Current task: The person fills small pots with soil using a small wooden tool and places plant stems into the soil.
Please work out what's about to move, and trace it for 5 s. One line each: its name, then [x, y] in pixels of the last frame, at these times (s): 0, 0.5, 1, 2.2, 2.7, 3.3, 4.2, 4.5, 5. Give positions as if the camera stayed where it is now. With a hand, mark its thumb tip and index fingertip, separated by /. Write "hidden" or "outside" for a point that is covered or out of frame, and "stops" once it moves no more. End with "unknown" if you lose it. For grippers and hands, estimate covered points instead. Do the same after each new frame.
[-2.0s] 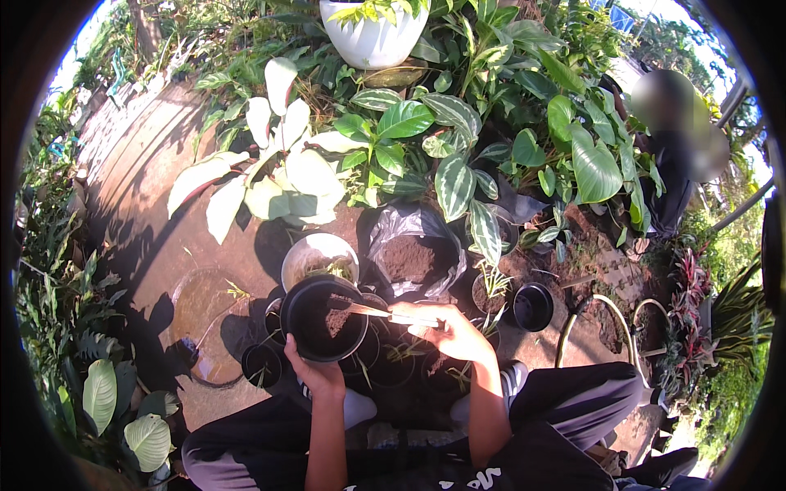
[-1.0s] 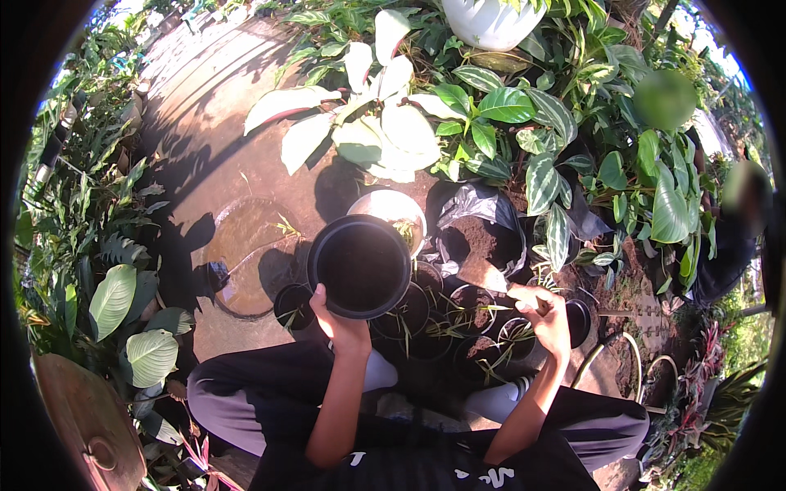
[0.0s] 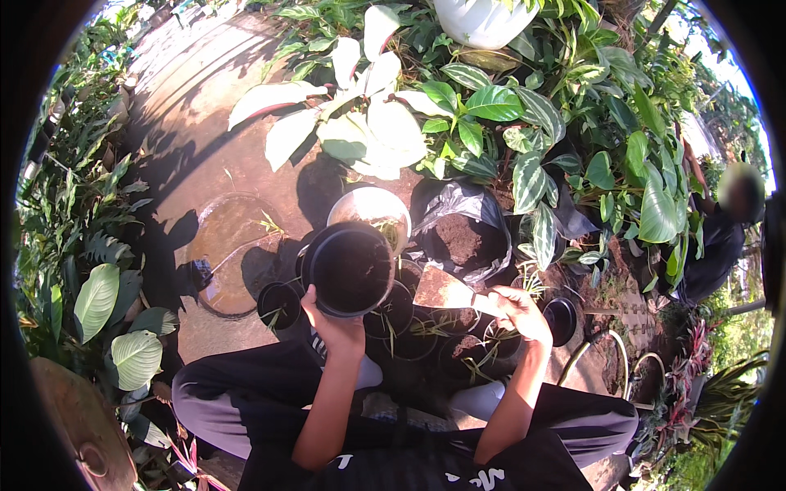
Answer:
black plastic pot: [349, 269] [382, 280] [366, 274] [360, 273] stops
small wooden-handled spatula: [468, 298] [444, 264] [400, 292] [458, 258] [481, 253] [475, 251] [482, 261] [471, 251] [473, 251]
left hand: [312, 288]/[334, 269] [337, 282]/[355, 271] [323, 285]/[345, 271] [318, 287]/[337, 273] [320, 288]/[341, 273] [317, 288]/[337, 273] [319, 287]/[339, 272] stops
right hand: [492, 300]/[486, 298] [463, 289]/[461, 267] [422, 312]/[420, 291] [462, 256]/[455, 259] [484, 255]/[481, 267] [481, 255]/[480, 264] [489, 267]/[482, 268] [475, 252]/[469, 255] [484, 257]/[478, 257]

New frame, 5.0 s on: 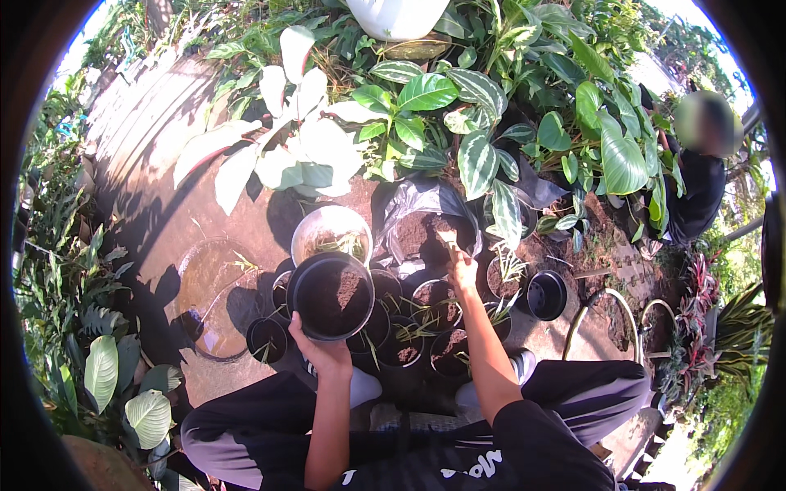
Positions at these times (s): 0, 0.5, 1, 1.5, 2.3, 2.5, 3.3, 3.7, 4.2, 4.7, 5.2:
black plastic pot: [330, 296] [349, 290] [360, 292] [366, 296] [358, 295] [347, 292] [339, 294] [337, 295] [342, 293] stops
small wooden-handled spatula: [450, 243] [446, 244] [397, 264] [395, 297] [404, 320] [444, 272] [430, 241] [433, 230] [440, 244] [422, 239] [426, 235]
left hand: [297, 314]/[316, 295] [312, 307]/[334, 291] [319, 308]/[337, 290] [326, 309]/[342, 292] [319, 311]/[333, 293] [311, 310]/[325, 292] stops
right hand: [462, 247]/[455, 248] [464, 257]/[454, 256] [426, 287]/[418, 265] [431, 308]/[414, 293] [441, 324]/[428, 306] [470, 287]/[461, 273] [434, 239]/[432, 247] [438, 225]/[438, 234] [444, 244]/[440, 249] [425, 243]/[422, 242] [427, 233]/[423, 237]

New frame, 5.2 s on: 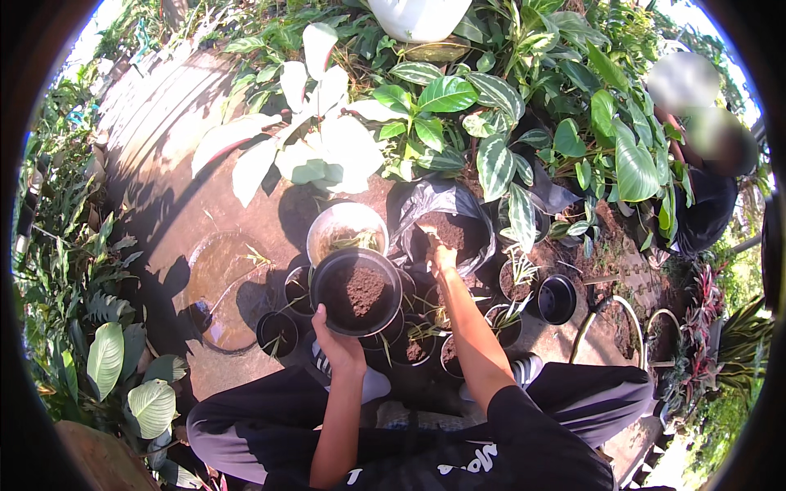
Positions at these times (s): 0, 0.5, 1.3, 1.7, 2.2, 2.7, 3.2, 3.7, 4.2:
small wooden-handled spatula: [432, 238] [444, 248] [448, 242] [446, 242] [438, 242] [442, 235] [446, 251] [417, 259] [478, 234]
right hand: [433, 236]/[429, 240] [443, 249]/[439, 250] [447, 242]/[445, 243] [448, 241]/[447, 248] [436, 238]/[435, 248] [446, 240]/[444, 241] [462, 261]/[454, 258] [446, 283]/[438, 267] [492, 252]/[487, 252]

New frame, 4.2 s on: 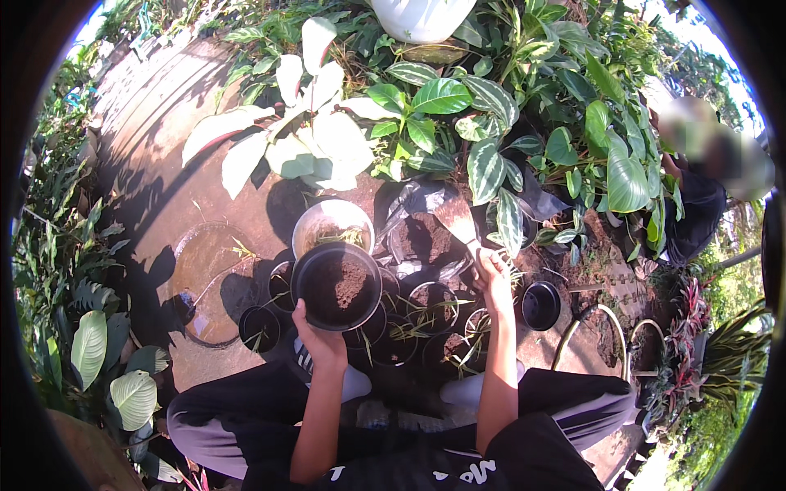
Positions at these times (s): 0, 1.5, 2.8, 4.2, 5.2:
black plastic pot: [336, 286] [346, 285] [343, 289] [343, 289] [319, 285]
small wooden-handled spatula: [468, 237] [458, 254] [449, 251] [392, 284] [448, 250]
right hand: [481, 255]/[476, 255] [461, 255]/[463, 265] [460, 266]/[454, 263] [413, 310]/[410, 293] [447, 247]/[449, 250]

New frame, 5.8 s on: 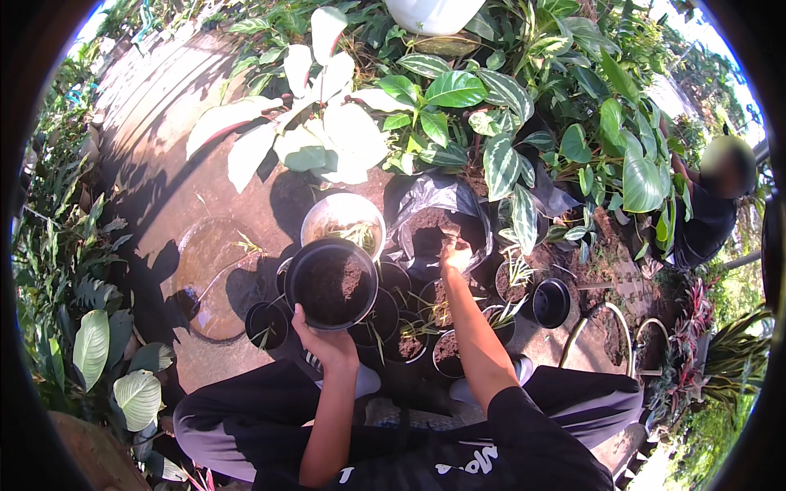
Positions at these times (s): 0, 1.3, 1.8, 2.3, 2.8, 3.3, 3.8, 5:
black plastic pot: [332, 284] [342, 280] [334, 287] [345, 281] [337, 284] [355, 279] [374, 288] hidden
small wooden-handled spatula: [450, 237] [444, 234] [447, 249] [459, 236] [451, 243] [459, 256] [416, 286] [453, 248]
left hand: [297, 308]/[314, 289] [297, 310]/[314, 290] [299, 310]/[316, 290] [310, 302]/[328, 283] [300, 309]/[316, 289] [317, 297]/[335, 279] [331, 302]/[348, 283] unknown
right hand: [450, 236]/[457, 240] [436, 236]/[441, 239] [449, 242]/[457, 242] [460, 232]/[466, 234] [454, 247]/[456, 248] [474, 280]/[473, 263] [454, 316]/[443, 295] [454, 246]/[459, 239]

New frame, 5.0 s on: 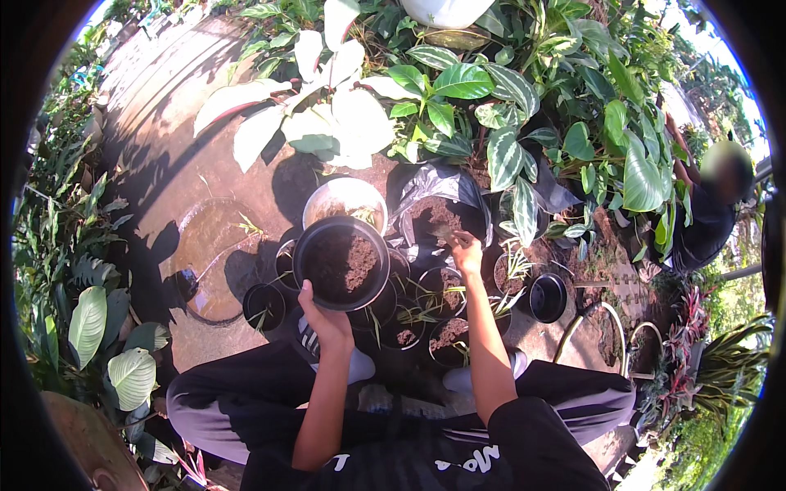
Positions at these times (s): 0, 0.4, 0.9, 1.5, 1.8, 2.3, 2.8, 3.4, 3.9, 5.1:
small wooden-handled spatula: [451, 238] [457, 222] [440, 229] [463, 237] [480, 244] [456, 243] [452, 232] [454, 230] [435, 230] [430, 234]
right hand: [452, 236]/[457, 229] [448, 226]/[454, 221] [451, 236]/[455, 225] [465, 245]/[470, 237] [477, 244]/[480, 242] [456, 239]/[464, 242] [454, 229]/[455, 228] [445, 237]/[447, 238] [442, 236]/[438, 236] [434, 234]/[428, 238]

